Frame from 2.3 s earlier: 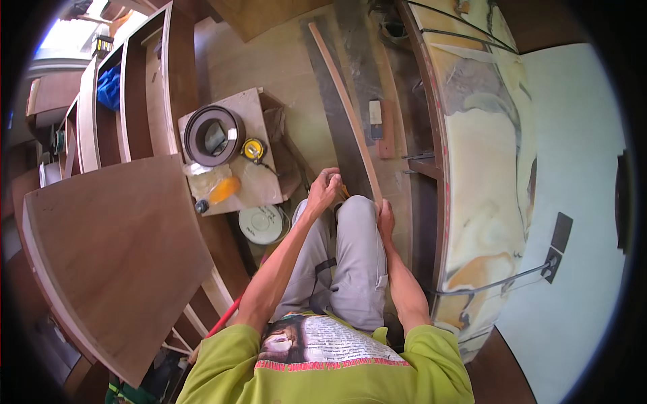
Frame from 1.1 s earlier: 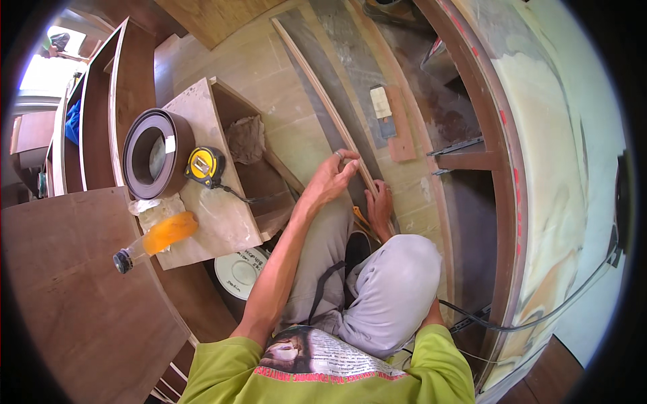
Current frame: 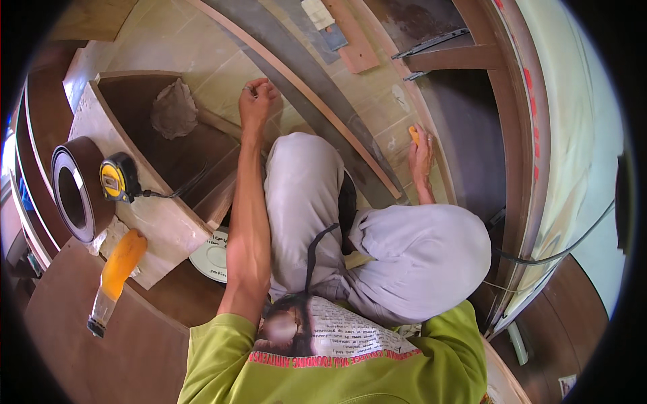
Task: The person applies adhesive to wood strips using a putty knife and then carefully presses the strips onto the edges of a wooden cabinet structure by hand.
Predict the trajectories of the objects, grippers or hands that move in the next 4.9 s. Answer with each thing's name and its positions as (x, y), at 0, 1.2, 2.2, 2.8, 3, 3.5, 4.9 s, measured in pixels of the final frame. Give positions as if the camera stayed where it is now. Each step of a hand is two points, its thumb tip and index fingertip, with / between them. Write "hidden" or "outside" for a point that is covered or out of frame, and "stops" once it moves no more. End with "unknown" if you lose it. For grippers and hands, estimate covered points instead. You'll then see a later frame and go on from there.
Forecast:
long thin wooden strip: (314, 100) (264, 58) (266, 59) (280, 43) (280, 43) (272, 45) (259, 67)
yellow utility knife: (416, 138) (416, 154) hidden hidden hidden hidden hidden
left hand: (266, 82)/(266, 79) (278, 77)/(263, 69) (278, 79)/(262, 72) (259, 64)/(248, 60) (270, 74)/(261, 70) (254, 88)/(249, 83) (217, 7)/(203, 1)
right hand: (415, 142)/(418, 125) (340, 151)/(343, 135) (341, 148)/(347, 132) (423, 101)/(428, 91) (337, 24)/(342, 11) (232, 25)/(241, 9) (232, 27)/(238, 18)

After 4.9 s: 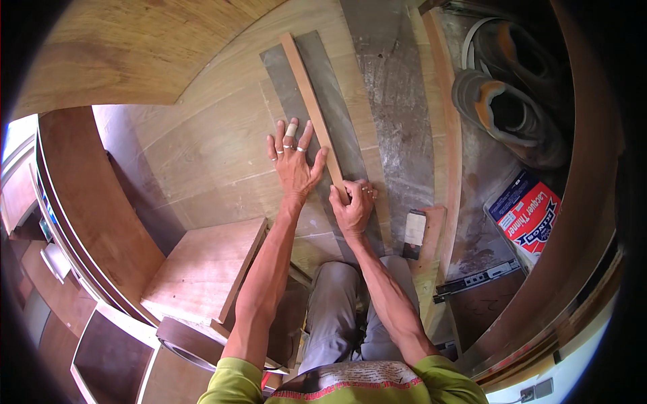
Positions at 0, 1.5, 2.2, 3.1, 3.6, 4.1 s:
long thin wooden strip: (334, 167) (346, 183) (340, 172) (346, 173) (352, 162) (331, 142)
left hand: (325, 148)/(309, 123) (331, 146)/(315, 121) (330, 150)/(313, 127) (332, 142)/(317, 115) (347, 177)/(329, 117) (337, 164)/(328, 120)
right hand: (333, 188)/(344, 185) (360, 246)/(370, 242) (349, 225)/(359, 212) (349, 218)/(359, 206) (350, 211)/(360, 199) (343, 205)/(355, 196)

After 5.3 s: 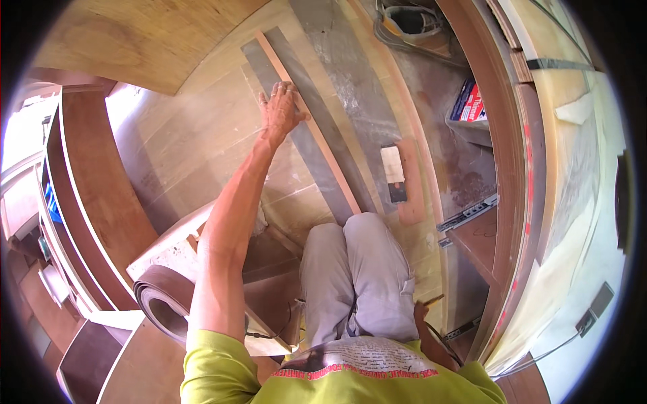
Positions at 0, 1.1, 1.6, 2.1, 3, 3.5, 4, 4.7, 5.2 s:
long thin wooden strip: (319, 138) (297, 113) stops
yellow utility knife: (429, 303) (281, 29) (267, 24) (266, 22) (266, 19) (259, 17) (259, 23) (282, 31) (260, 18)
left hand: (296, 115)/(284, 81) (278, 87)/(262, 40) stops
right hand: (397, 297)/(400, 299) (287, 53)/(290, 41) (275, 51)/(278, 38) (276, 51)/(279, 42) (277, 52)/(280, 39) (273, 46)/(274, 35) (277, 52)/(276, 44) (304, 73)/(302, 59) (274, 44)/(274, 33)

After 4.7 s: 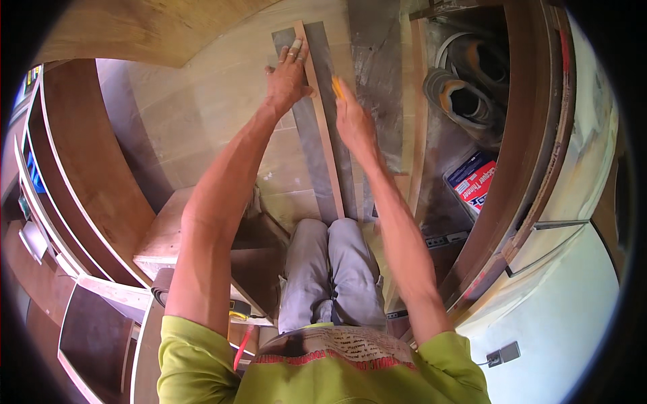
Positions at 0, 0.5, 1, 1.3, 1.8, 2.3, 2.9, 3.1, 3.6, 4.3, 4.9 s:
yellow utility knife: (338, 89) (318, 43) (313, 40) (322, 70) (339, 126) (317, 44) (314, 45) (322, 79) (347, 133) (317, 46) (325, 91)
right hand: (341, 100)/(343, 80) (318, 52)/(321, 34) (317, 49)/(318, 34) (323, 80)/(325, 63) (339, 136)/(343, 113) (317, 56)/(321, 38) (317, 57)/(319, 41) (322, 91)/(326, 69) (346, 145)/(350, 122) (317, 54)/(320, 36) (328, 103)/(331, 82)

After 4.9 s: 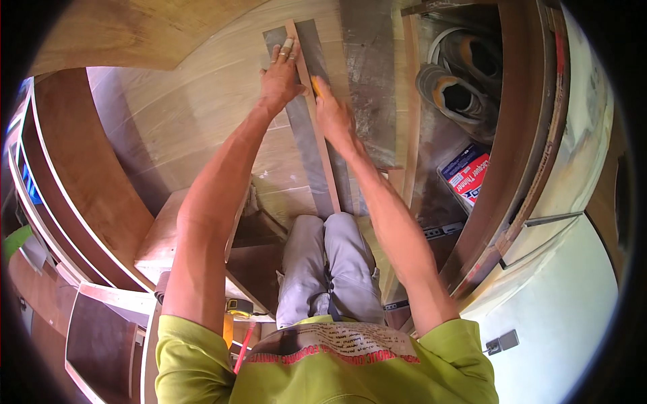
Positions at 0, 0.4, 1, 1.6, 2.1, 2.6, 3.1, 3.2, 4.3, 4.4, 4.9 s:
yellow utility knife: (316, 88) (328, 133) (352, 157) (345, 191) (361, 181) (357, 200) (348, 220) (348, 220) (367, 209) (374, 202) hidden
left hand: (302, 90)/(299, 40) (300, 90)/(298, 38) (303, 86)/(300, 36) (299, 79)/(301, 47) (338, 159)/(326, 142) (348, 218)/(343, 202) (351, 229)/(349, 213) (352, 228)/(349, 215) (332, 251)/(328, 235) (334, 250)/(331, 236) (331, 240)/(331, 231)
right hand: (320, 100)/(323, 78) (330, 147)/(334, 124) (353, 161)/(349, 154) (344, 197)/(343, 190) (352, 189)/(349, 182) (353, 193)/(354, 179) (346, 194)/(349, 177) (344, 193)/(348, 175) (359, 196)/(359, 187) (373, 192)/(372, 187) (368, 228)/(372, 221)

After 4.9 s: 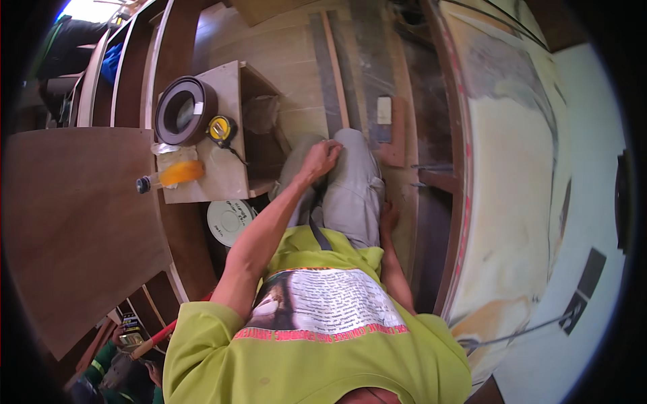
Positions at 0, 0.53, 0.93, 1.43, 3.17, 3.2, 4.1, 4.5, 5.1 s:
long thin wooden strip: (339, 86) (339, 86) (338, 79) (337, 79) (336, 74) (336, 74) (336, 78) (336, 74) (335, 71)
putty knife blade with taped handle: (384, 118) (384, 118) (386, 125) (386, 65) (334, 23) (333, 23) (347, 79) (348, 38) (333, 22)
left hand: (338, 149)/(339, 147) (337, 80)/(332, 69) (331, 60)/(328, 34) (328, 53)/(328, 26) stops
right hand: (384, 200)/(388, 199) (383, 113)/(392, 99) (385, 116)/(390, 105) (399, 78)/(406, 74) (337, 31)/(340, 31) (337, 31)/(340, 31) (348, 86)/(353, 83) (349, 46)/(352, 45) (333, 27)/(337, 29)

